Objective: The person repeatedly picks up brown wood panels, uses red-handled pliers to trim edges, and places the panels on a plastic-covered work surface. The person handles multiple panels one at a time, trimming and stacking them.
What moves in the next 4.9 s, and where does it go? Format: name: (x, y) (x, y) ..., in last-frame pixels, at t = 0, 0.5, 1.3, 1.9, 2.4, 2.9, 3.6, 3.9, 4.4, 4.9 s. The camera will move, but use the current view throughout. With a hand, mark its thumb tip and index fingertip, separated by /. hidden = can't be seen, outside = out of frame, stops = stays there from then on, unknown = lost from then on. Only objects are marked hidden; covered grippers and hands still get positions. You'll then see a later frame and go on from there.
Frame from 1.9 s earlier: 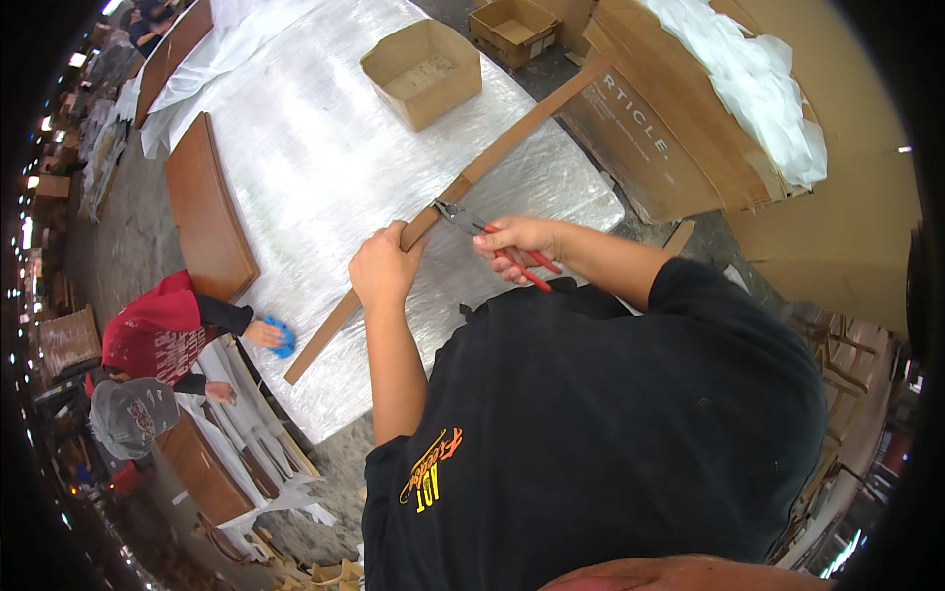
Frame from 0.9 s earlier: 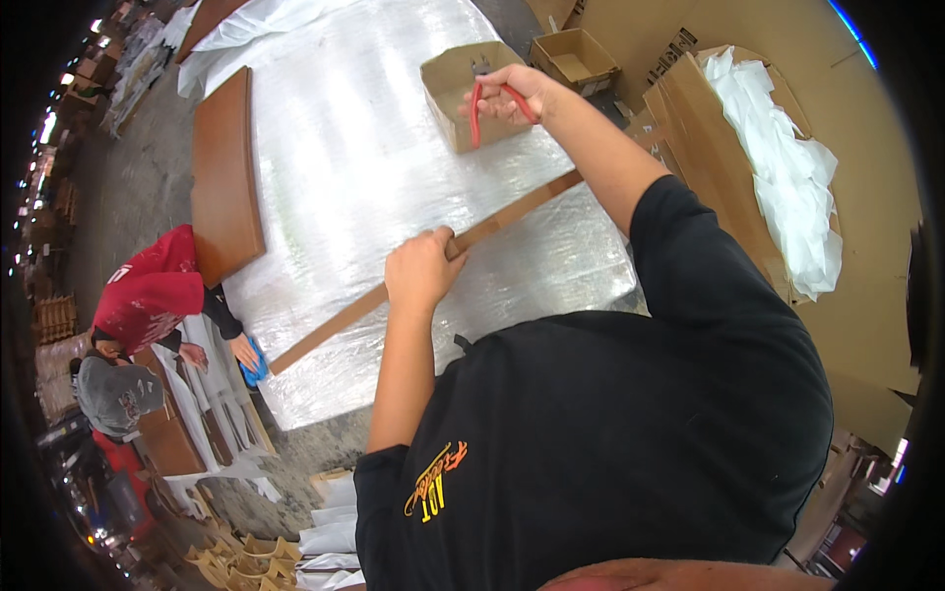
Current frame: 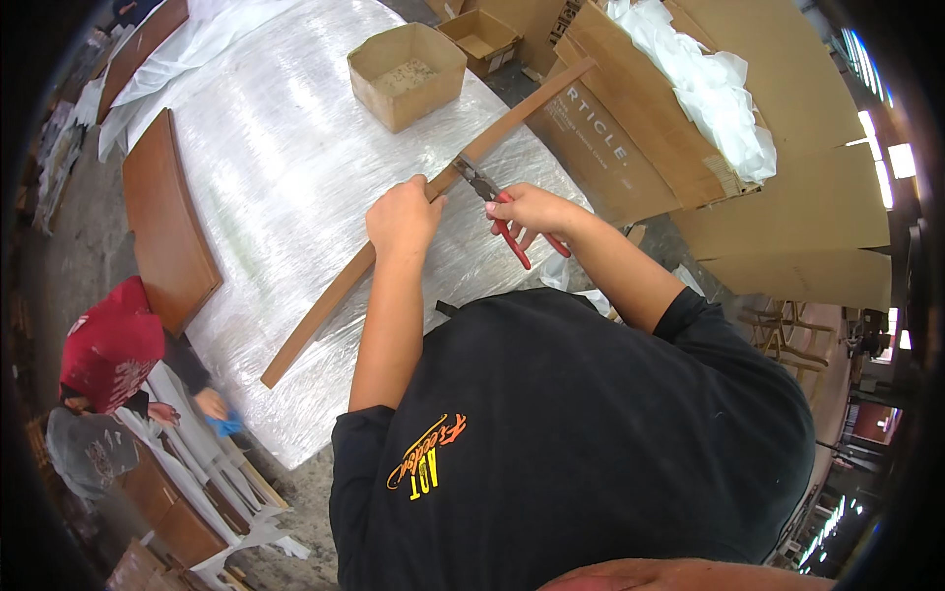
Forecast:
red-handled pliers: (496, 202) (494, 203) (513, 187) (528, 61) (445, 58) (540, 58) (506, 255) stops
notched brown wood panel: (443, 183) (442, 180) (429, 187) (388, 224) (429, 220) (436, 219) (444, 207) (481, 184) (312, 110) (284, 188)
left hand: (442, 201)/(420, 196) (440, 202)/(419, 193) (439, 193)/(418, 193) (418, 201)/(399, 201) (433, 235)/(416, 233) (439, 234)/(416, 230) (499, 168)/(488, 154) (506, 140)/(481, 125) (195, 287)/(201, 259) (262, 315)/(289, 327)
right hand: (488, 210)/(495, 219) (478, 203)/(500, 223) (498, 179)/(525, 207) (532, 83)/(558, 85) (440, 61)/(450, 60) (532, 80)/(543, 81) (514, 258)/(509, 248) (515, 227)/(509, 211) (431, 119)/(409, 103) (315, 117)/(334, 127)

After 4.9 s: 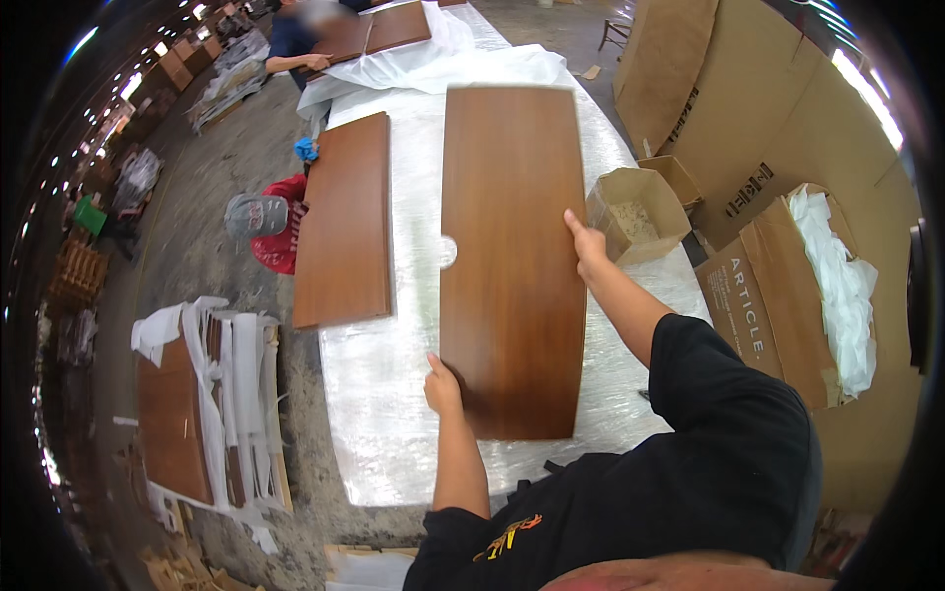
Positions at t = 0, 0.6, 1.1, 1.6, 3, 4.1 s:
notched brown wood panel: (512, 259) (495, 268) (472, 233) (447, 206) hidden hidden
left hand: (431, 355)/(443, 377) (453, 373)/(441, 368) (447, 352)/(414, 348) (421, 310)/(399, 327) (655, 517)/(652, 514) (690, 507)/(689, 495)
right hand: (567, 213)/(570, 228) (534, 291)/(543, 267) (498, 291)/(510, 257) (469, 251)/(482, 220) (612, 557)/(605, 554) (645, 533)/(630, 529)

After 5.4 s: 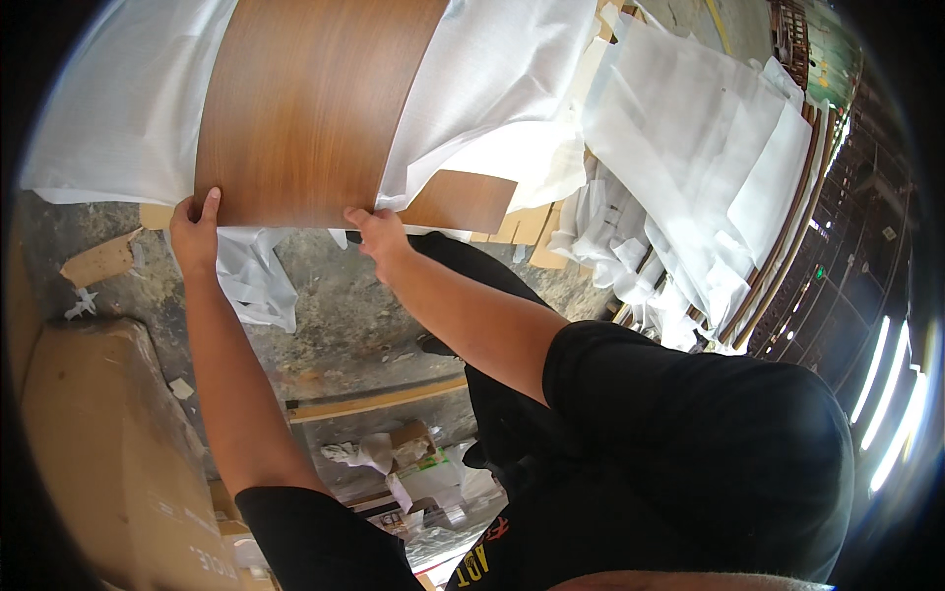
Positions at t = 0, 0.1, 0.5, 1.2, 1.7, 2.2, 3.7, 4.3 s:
notched brown wood panel: (307, 89) (305, 93) (299, 100) (299, 109) (317, 67) (303, 72) (580, 543) outside
left hand: (214, 188)/(196, 197) (217, 192)/(196, 198) (217, 192)/(200, 198) (214, 189)/(204, 194) (216, 195)/(200, 198) (212, 195)/(198, 196) (620, 578)/(609, 590) (609, 518)/(604, 525)
right hand: (346, 211)/(359, 218) (347, 208)/(359, 217) (360, 216)/(366, 214) (353, 221)/(362, 218) (355, 201)/(368, 201) (349, 213)/(354, 203) (422, 282)/(412, 332) (396, 575)/(405, 569)

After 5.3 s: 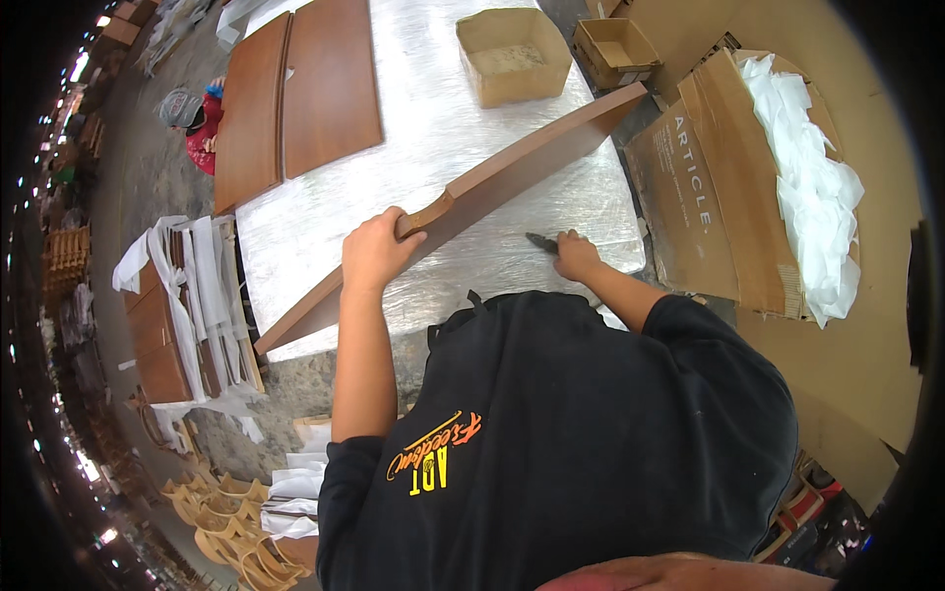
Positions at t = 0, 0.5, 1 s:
red-handled pliers: (552, 245) (537, 272) (420, 243)
left hand: (419, 237)/(398, 227) (423, 227)/(398, 222) (418, 214)/(394, 205)
right hand: (558, 256)/(565, 246) (549, 259)/(542, 277) (493, 229)/(498, 223)

